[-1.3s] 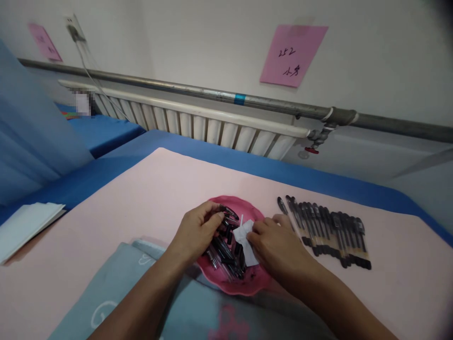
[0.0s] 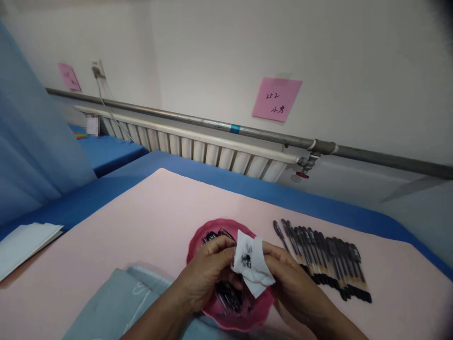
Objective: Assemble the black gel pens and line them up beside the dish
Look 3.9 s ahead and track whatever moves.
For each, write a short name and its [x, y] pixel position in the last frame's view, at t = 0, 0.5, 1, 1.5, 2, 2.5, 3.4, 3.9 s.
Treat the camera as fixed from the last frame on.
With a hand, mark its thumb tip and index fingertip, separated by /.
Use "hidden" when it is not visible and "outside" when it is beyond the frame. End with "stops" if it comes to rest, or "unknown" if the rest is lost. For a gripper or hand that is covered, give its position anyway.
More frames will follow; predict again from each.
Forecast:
ink-stained white tissue: [253, 263] [249, 268] [237, 254] [239, 258] [244, 253] [244, 255] [240, 260] [243, 255]
left hand: [242, 245]/[242, 251] [245, 254]/[240, 259] [238, 243]/[234, 253] [237, 244]/[230, 257] [243, 250]/[242, 256] [241, 253]/[246, 249] [239, 249]/[235, 262] [240, 250]/[247, 253]
right hand: [248, 259]/[235, 247] [244, 260]/[248, 260] [243, 258]/[242, 252] [241, 257]/[240, 258] [244, 254]/[242, 254] [249, 255]/[247, 253] [245, 260]/[246, 262] [264, 245]/[261, 238]

